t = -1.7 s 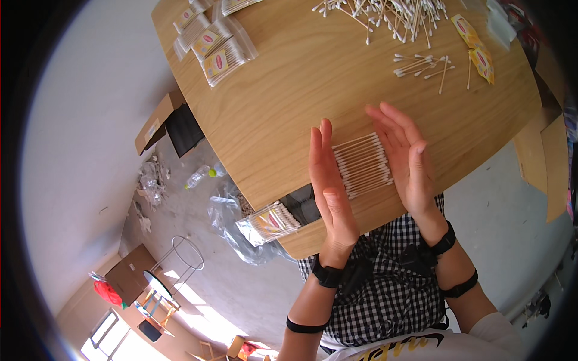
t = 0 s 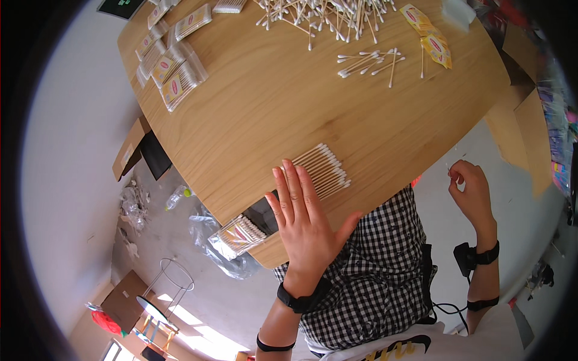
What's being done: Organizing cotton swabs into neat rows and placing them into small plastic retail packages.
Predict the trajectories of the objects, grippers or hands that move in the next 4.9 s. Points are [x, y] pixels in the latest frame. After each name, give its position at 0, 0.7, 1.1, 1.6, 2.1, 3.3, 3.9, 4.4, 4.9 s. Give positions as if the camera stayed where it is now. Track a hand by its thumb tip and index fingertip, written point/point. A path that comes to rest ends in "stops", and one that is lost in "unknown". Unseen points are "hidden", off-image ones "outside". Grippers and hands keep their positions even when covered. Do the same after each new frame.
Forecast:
row of cotton swabs: [320, 173] [314, 172] [314, 172] [315, 166] [313, 163] [320, 172] [322, 172] stops
left hand: [358, 210]/[296, 167] [382, 248]/[352, 201] [293, 218]/[256, 175] [376, 214]/[336, 173] [383, 212]/[340, 175] [354, 199]/[292, 162] unknown
right hand: [455, 184]/[456, 177] [396, 188]/[390, 183] [382, 157]/[351, 118] [346, 151]/[339, 141] [330, 160]/[321, 152] [433, 173]/[428, 169] [365, 171]/[360, 182] [367, 169]/[358, 177] [368, 163]/[355, 170]

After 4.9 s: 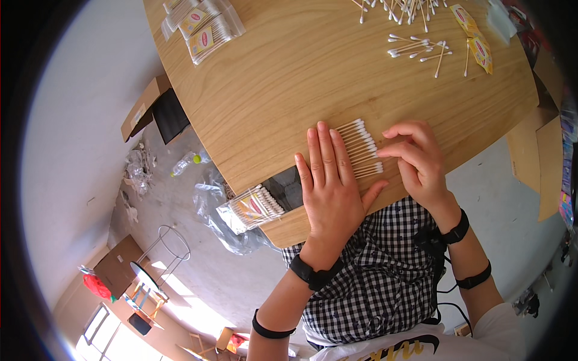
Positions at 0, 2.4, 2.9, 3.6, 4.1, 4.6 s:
row of cotton swabs: [353, 151] hidden hidden [353, 166] [350, 172] [347, 174]
small bunch of three cotton swabs: hidden [348, 129] [339, 116] [355, 94] stops
right hand: [399, 150]/[386, 154] [390, 134]/[373, 131] [369, 107]/[369, 107] [412, 157]/[386, 112] [364, 138]/[374, 90] [359, 140]/[328, 105]

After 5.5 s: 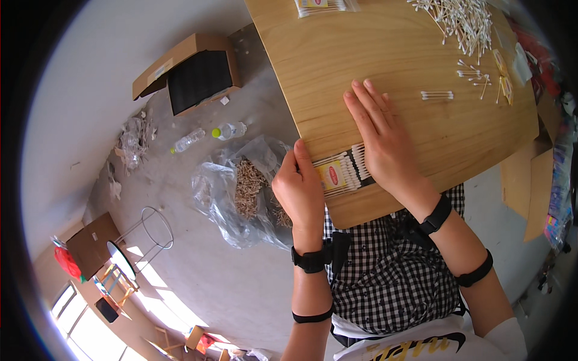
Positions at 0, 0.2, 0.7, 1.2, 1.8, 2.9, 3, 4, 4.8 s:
clear swab packet with yellow label: [332, 176] [331, 176] [333, 176] [336, 170] [334, 176] [314, 184] stops
loose bunch of cotton swabs: [472, 74] [472, 74] [472, 74] [472, 74] [472, 74] [472, 77] [470, 77] [432, 128] [420, 137]
small bunch of three cotton swabs: [437, 95] [437, 95] [437, 95] [437, 95] [437, 95] [440, 129] [441, 129] hidden hidden
left hand: [300, 142]/[304, 158] [299, 142]/[308, 153] [300, 144]/[307, 163] [308, 145]/[308, 165] [333, 198]/[323, 157] [416, 139]/[420, 131] [416, 139]/[420, 133] [409, 144]/[418, 126] [402, 155]/[413, 138]
right hand: [368, 127]/[351, 93] [359, 134]/[343, 99] [347, 141]/[332, 104] [315, 157]/[319, 104] [375, 166]/[351, 116] [475, 99]/[474, 80] [477, 94]/[476, 74] [448, 48]/[465, 50] [428, 124]/[426, 117]

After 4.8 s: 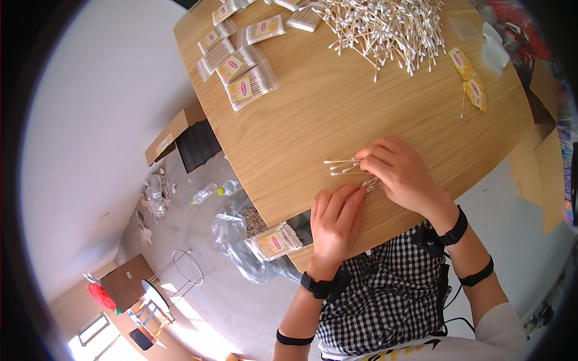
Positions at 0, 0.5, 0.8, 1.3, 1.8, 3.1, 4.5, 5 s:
loose bunch of cotton swabs: [367, 186] [368, 173] [374, 186] [369, 193] [374, 190] [363, 195] [368, 194] [397, 185]
left hand: [358, 202]/[362, 188] [392, 189]/[348, 148] [399, 205]/[355, 166] [395, 201]/[351, 169] [397, 201]/[355, 166] [356, 214]/[333, 185] [369, 217]/[339, 186] [423, 219]/[392, 180]
right hand: [377, 169]/[369, 166] [409, 166]/[403, 157] [406, 168]/[401, 157] [370, 177]/[365, 171] [403, 157]/[406, 152] [474, 213]/[479, 202] [380, 183]/[369, 156] [409, 153]/[398, 129]

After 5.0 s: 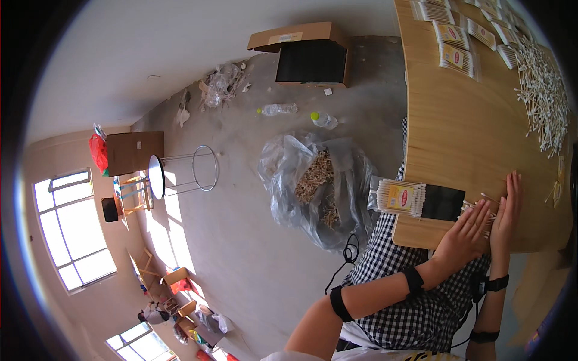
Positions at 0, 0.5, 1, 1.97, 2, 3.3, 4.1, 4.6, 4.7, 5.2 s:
loose bunch of cotton swabs: [483, 215] [495, 197] [494, 204] hidden hidden [478, 201] [481, 207] [482, 201] stops
left hand: [481, 254]/[487, 207] [498, 237]/[504, 193] [378, 196]/[372, 183] [359, 169]/[357, 171] [357, 166]/[356, 167] [463, 206]/[477, 181] [469, 238]/[472, 189] [457, 202]/[437, 163] [464, 202]/[444, 162] [475, 200]/[456, 155]
right hand: [505, 197]/[509, 175] [515, 199]/[514, 187] [508, 197]/[515, 175] [510, 226]/[525, 205] [510, 224]/[525, 203] [500, 221]/[513, 200] [494, 217]/[508, 199] [474, 216]/[508, 184] [485, 213]/[511, 185] [517, 214]/[516, 180]

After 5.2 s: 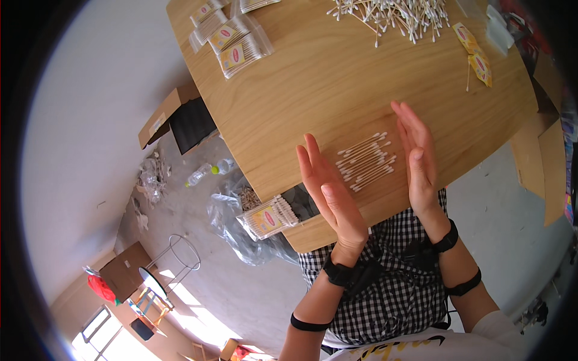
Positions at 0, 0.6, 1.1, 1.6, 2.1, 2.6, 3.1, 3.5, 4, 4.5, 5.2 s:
loose bunch of cotton swabs: [366, 162] [363, 166] [372, 163] [368, 173] [365, 175] [365, 175] [373, 167] stops
left hand: [322, 186]/[297, 144] [333, 185]/[308, 133] [401, 191]/[351, 146] [331, 199]/[311, 145] [332, 223]/[312, 170] [394, 247]/[385, 232] [398, 206]/[355, 161] unknown
right hand: [416, 148]/[400, 104] [413, 148]/[381, 106] [442, 149]/[412, 106] [419, 164]/[386, 119] [434, 169]/[403, 122] [441, 147]/[417, 120] [415, 150]/[409, 149] [403, 170]/[400, 182] [403, 167]/[400, 178] [403, 166]/[395, 170] [403, 164]/[393, 165]

